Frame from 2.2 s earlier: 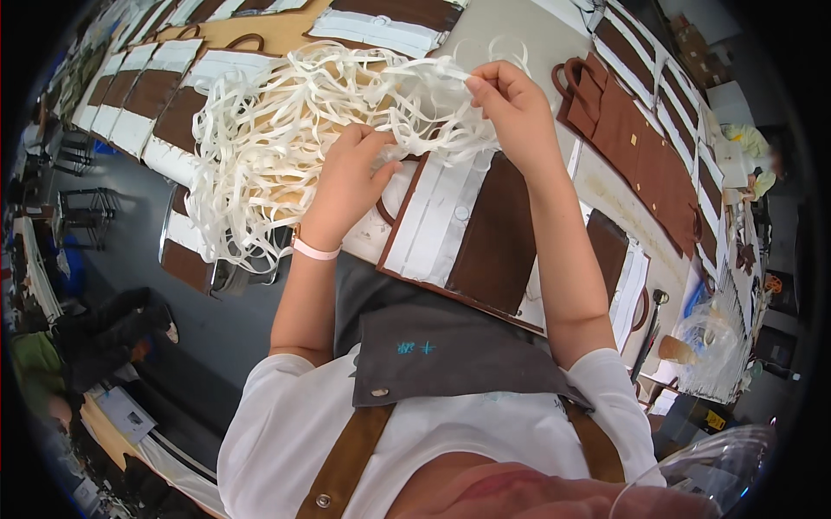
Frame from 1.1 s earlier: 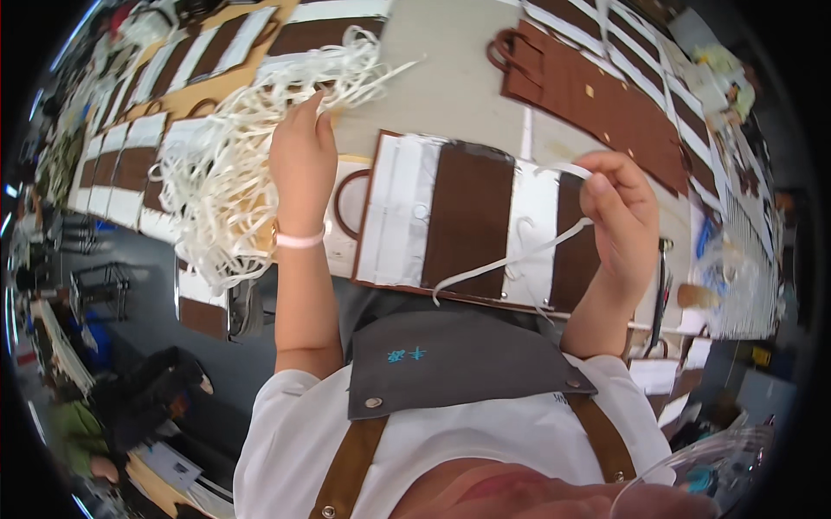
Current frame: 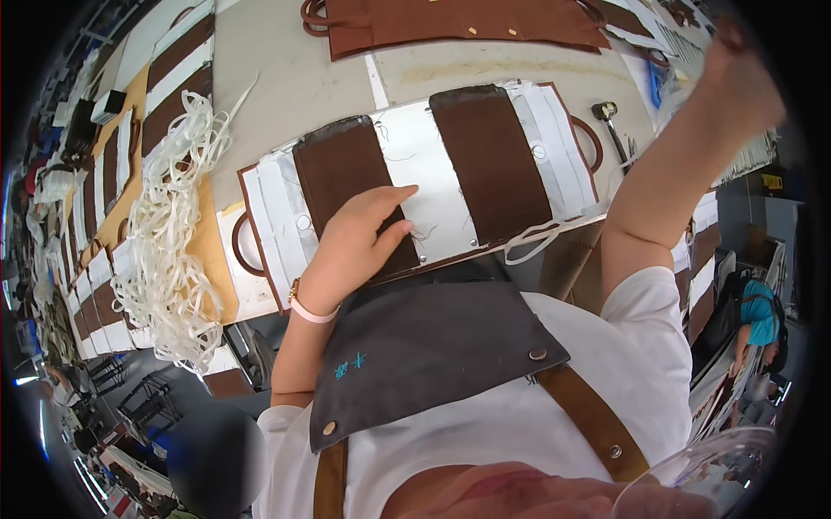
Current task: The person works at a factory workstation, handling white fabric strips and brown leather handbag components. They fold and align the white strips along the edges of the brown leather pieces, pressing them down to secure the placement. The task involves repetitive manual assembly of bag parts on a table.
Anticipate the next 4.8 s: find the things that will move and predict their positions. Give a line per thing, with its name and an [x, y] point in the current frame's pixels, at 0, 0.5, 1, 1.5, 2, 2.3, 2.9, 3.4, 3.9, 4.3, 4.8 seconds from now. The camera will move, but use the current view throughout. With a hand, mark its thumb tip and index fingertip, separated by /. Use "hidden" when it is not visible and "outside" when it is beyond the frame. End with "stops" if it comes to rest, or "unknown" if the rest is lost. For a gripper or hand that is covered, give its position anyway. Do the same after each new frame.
white fabric strip: [532, 243] [539, 223] [467, 212] [426, 170] [400, 167] [427, 173] [445, 182] [476, 141] [470, 134] [470, 139] [466, 154]
brown and white striped bag panel: [423, 182] [423, 182] [423, 182] [423, 182] [423, 182] [423, 182] [423, 182] [423, 182] [423, 182] [417, 164] [420, 171]
left hand: [408, 228]/[415, 193] [511, 255]/[531, 242] [439, 176]/[464, 152] [376, 190]/[378, 165] [299, 188]/[295, 187] [313, 201]/[311, 199] [344, 213]/[336, 213] [332, 193]/[330, 191] [290, 169]/[296, 141] [273, 160]/[283, 150] [280, 159]/[284, 149]

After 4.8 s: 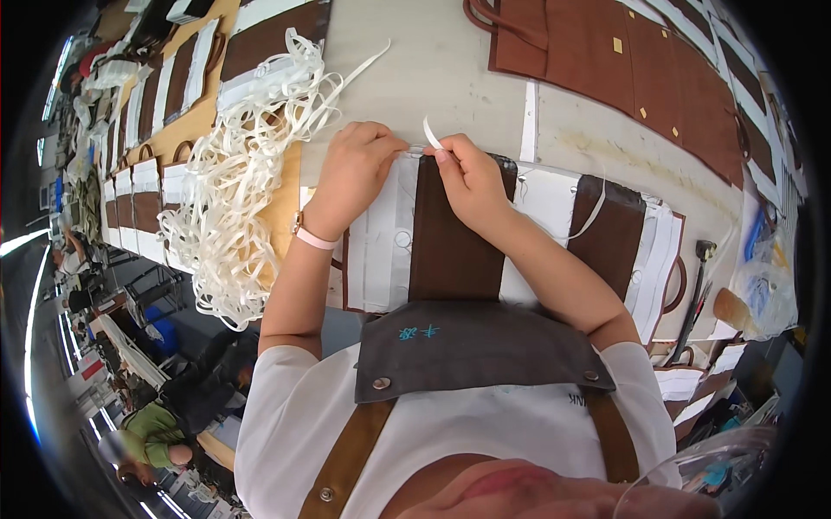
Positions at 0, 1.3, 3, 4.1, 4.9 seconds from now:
white fabric strip: [578, 232] [540, 220] [520, 241] [504, 317] [504, 317]
brown and white striped bag panel: [535, 240] [538, 234] [538, 234] [529, 277] [523, 291]
left hand: [395, 154]/[402, 146] [372, 152]/[383, 143] [386, 155]/[389, 148] [371, 226]/[385, 226] [379, 235]/[385, 231]
right hand: [436, 153]/[436, 155] [411, 174]/[410, 167] [408, 266]/[418, 258] [410, 219]/[412, 210] [396, 246]/[397, 235]

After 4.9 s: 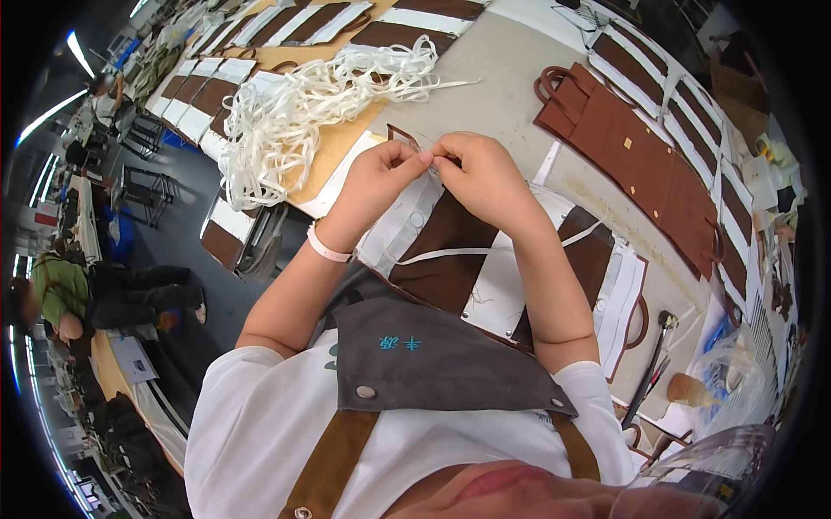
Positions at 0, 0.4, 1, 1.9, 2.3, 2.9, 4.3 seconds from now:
left hand: [424, 157]/[424, 167] [426, 161]/[424, 168] [427, 165]/[427, 172] [416, 155]/[419, 159] [417, 160]/[419, 163] [415, 164]/[418, 167] [408, 159]/[413, 164]
right hand: [437, 161]/[438, 161] [438, 159]/[438, 161] [440, 161]/[442, 162] [434, 161]/[438, 160] [429, 164]/[432, 160] [430, 158]/[431, 158] [420, 153]/[423, 156]

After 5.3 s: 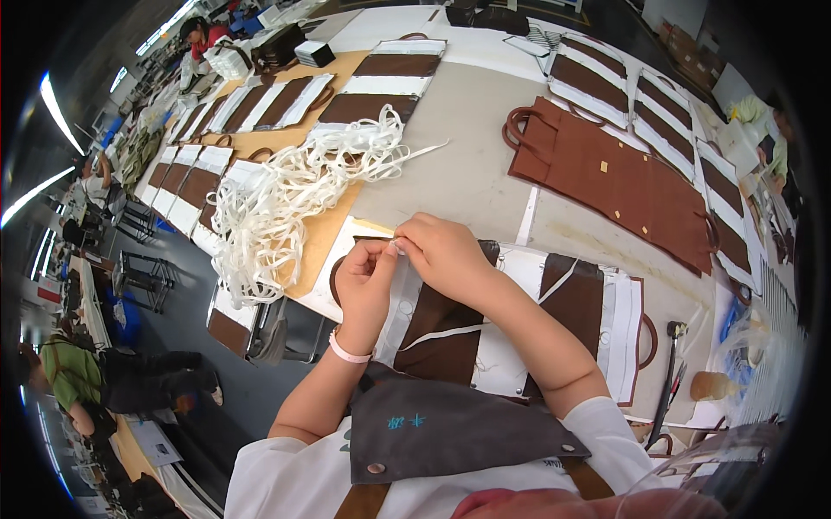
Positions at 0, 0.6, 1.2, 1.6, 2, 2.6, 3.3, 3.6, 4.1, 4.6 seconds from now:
left hand: [393, 247]/[395, 249] [391, 242]/[388, 244] [395, 252]/[390, 253] [396, 255]/[399, 241] [397, 272]/[406, 244] [398, 277]/[407, 247] [401, 272]/[410, 247] [409, 269]/[410, 260] [409, 265]/[410, 256] [409, 261]/[414, 241]
right hand: [404, 242]/[406, 241] [420, 244]/[417, 233] [428, 262]/[420, 250] [429, 265]/[420, 250] [430, 262]/[421, 246] [431, 252]/[418, 236] [415, 229]/[414, 224] [415, 240]/[410, 233] [408, 227]/[412, 225] [420, 218]/[425, 217]

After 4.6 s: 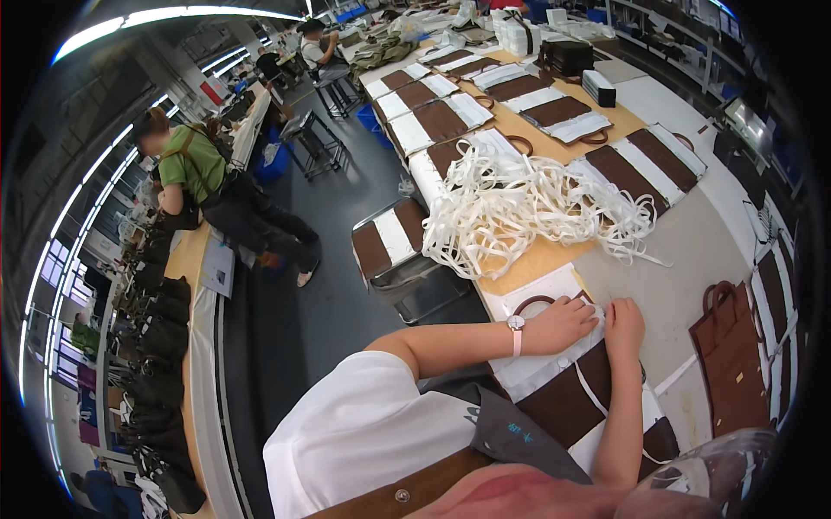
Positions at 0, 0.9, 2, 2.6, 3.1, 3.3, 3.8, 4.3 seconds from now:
white fabric strip: [601, 407] [601, 407] [601, 407] [601, 407] [601, 407] [601, 407] [642, 424] [621, 347]
right hand: [610, 306]/[613, 309] [598, 362]/[607, 346] [592, 365]/[601, 344] [593, 362]/[599, 338] [594, 361]/[595, 331] [582, 370]/[588, 349] [583, 394]/[584, 388] [610, 344]/[616, 335]

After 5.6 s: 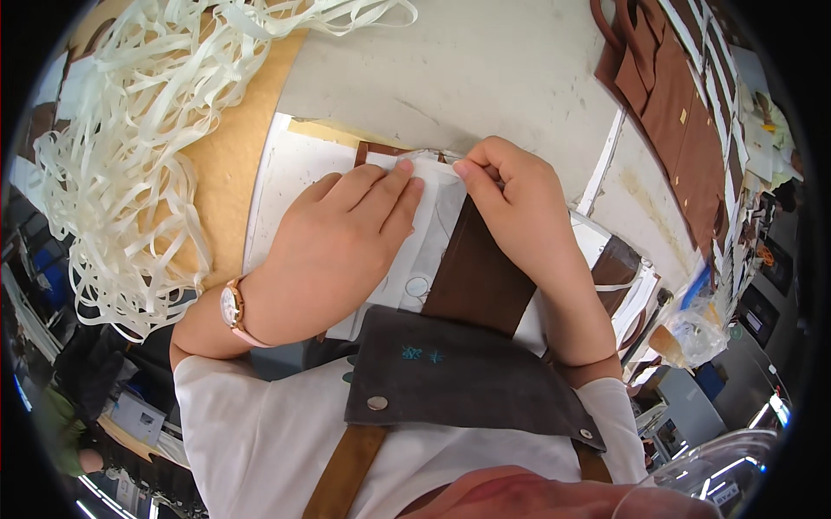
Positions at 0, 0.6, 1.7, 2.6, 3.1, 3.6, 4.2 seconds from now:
white fabric strip: [448, 169] [438, 167] [457, 178] [467, 180] [484, 183] [515, 208] [521, 200]
left hand: [390, 231]/[412, 185] [388, 231]/[427, 169] [383, 230]/[424, 171] [391, 221]/[439, 167] [428, 232]/[455, 171] [433, 238]/[461, 174] [441, 241]/[469, 179]
right hand: [461, 167]/[476, 177] [455, 167]/[472, 178] [500, 223]/[478, 189] [507, 219]/[487, 189] [526, 227]/[507, 196] [562, 247]/[547, 221] [560, 235]/[548, 209]

